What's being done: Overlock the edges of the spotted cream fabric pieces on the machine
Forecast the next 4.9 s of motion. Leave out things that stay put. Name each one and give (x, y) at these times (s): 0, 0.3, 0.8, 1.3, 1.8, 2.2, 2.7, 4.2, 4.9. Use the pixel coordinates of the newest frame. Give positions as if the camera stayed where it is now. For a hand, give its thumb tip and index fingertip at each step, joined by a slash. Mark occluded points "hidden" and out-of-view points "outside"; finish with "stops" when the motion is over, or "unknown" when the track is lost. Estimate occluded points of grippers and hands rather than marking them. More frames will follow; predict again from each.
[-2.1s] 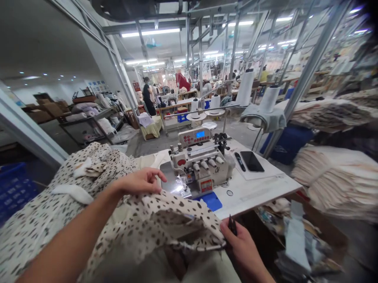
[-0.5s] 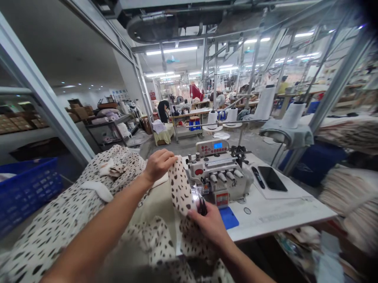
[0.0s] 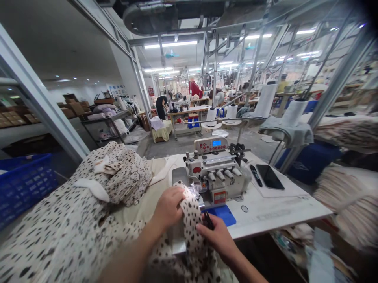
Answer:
spotted cream fabric piece: (194, 228) (192, 233) (195, 237) (197, 237) (199, 240) (200, 238) (200, 239) (198, 239) (196, 231)
left hand: (180, 205)/(185, 202) (181, 216)/(191, 208) (195, 216)/(203, 208) (196, 213)/(202, 201) (197, 218)/(204, 207) (199, 218)/(205, 211) (200, 219)/(204, 211) (198, 218)/(204, 209) (196, 211)/(201, 207)
right hand: (197, 226)/(196, 221) (191, 222)/(193, 225) (198, 217)/(196, 221) (201, 214)/(197, 217) (201, 212)/(195, 216) (202, 212)/(197, 217) (202, 212)/(198, 218) (199, 216)/(196, 216) (195, 218)/(197, 220)

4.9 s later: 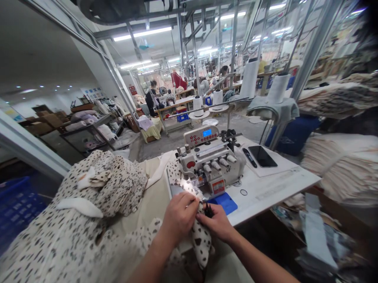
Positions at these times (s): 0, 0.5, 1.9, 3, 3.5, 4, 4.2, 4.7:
spotted cream fabric piece: (200, 228) (200, 223) (199, 216) (192, 209) (188, 207) (193, 229) (193, 228) (190, 231)
left hand: (196, 207)/(201, 202) (195, 201)/(197, 194) (197, 204)/(201, 200) (198, 234)/(194, 231) (194, 261)/(195, 252) (197, 209)/(202, 204) (196, 206)/(201, 202) (195, 201)/(197, 203)
right hand: (197, 214)/(199, 216) (201, 210)/(201, 210) (199, 211)/(199, 211) (204, 217)/(201, 212) (195, 222)/(197, 220) (200, 214)/(202, 215) (201, 211)/(201, 212) (196, 217)/(197, 216)

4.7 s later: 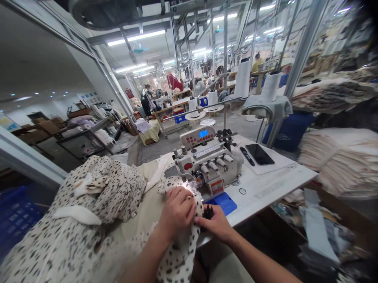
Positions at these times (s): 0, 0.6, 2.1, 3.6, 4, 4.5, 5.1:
spotted cream fabric piece: (189, 234) (188, 236) (196, 211) (188, 193) (185, 193) (183, 190) (183, 190)
left hand: (194, 203)/(196, 205) (193, 200)/(192, 203) (201, 239)/(196, 237) (202, 216)/(205, 207) stops
right hand: (195, 219)/(196, 218) (195, 214)/(200, 218) (202, 222)/(202, 222) (203, 208)/(198, 211) stops

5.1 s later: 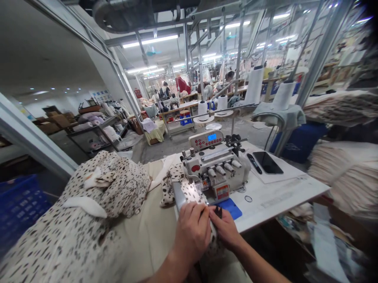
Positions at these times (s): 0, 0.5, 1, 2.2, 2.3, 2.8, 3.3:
spotted cream fabric piece: (189, 191) (188, 191) (187, 189) (171, 181) (170, 184) (176, 194) (206, 236)
black thread snips: (219, 212) (218, 212) (218, 212) (219, 215) (213, 219) (220, 217) hidden
left hand: (208, 220)/(211, 209) (207, 221)/(211, 210) (205, 218)/(208, 208) (185, 205)/(177, 200) (186, 211)/(176, 210) (208, 255)/(198, 240) (199, 233)/(196, 247)
right hand: (209, 211)/(204, 214) (208, 210)/(205, 215) (208, 209)/(206, 218) (207, 214)/(208, 215) (201, 219)/(201, 212) (217, 221)/(208, 219) (229, 222)/(225, 216)

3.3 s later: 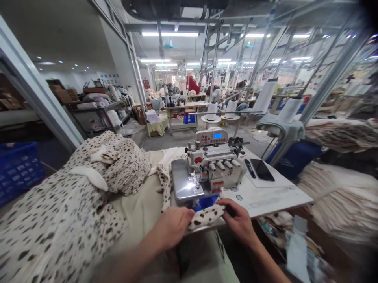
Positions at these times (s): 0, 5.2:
left hand: (193, 214)/(188, 226) (112, 154)/(108, 154)

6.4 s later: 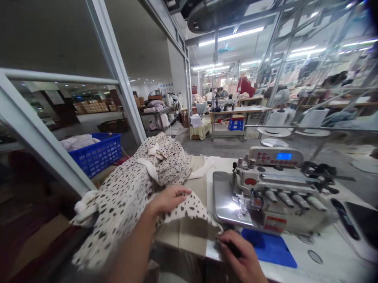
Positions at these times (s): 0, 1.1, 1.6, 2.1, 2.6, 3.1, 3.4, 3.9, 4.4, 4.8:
black thread snips: hidden hidden hidden hidden hidden hidden hidden (229, 235) (253, 241) (252, 236)
curved spotted cream fabric strip: (192, 209) hidden hidden hidden (190, 219) (194, 220) (194, 220) (199, 219) (220, 239) (223, 234)
large spotted cream fabric piece: (118, 208) (119, 210) (123, 195) (140, 196) (126, 220) (122, 239) (123, 233) (149, 219) (149, 219) (158, 218)
left hand: (185, 198)/(192, 193) (136, 155)/(133, 152) (145, 130)/(142, 127) (159, 135)/(158, 132) (134, 176)/(139, 175) (158, 224)/(159, 221) (161, 200)/(162, 196) (210, 202)/(209, 194) (241, 224)/(233, 218) (235, 231)/(230, 223)

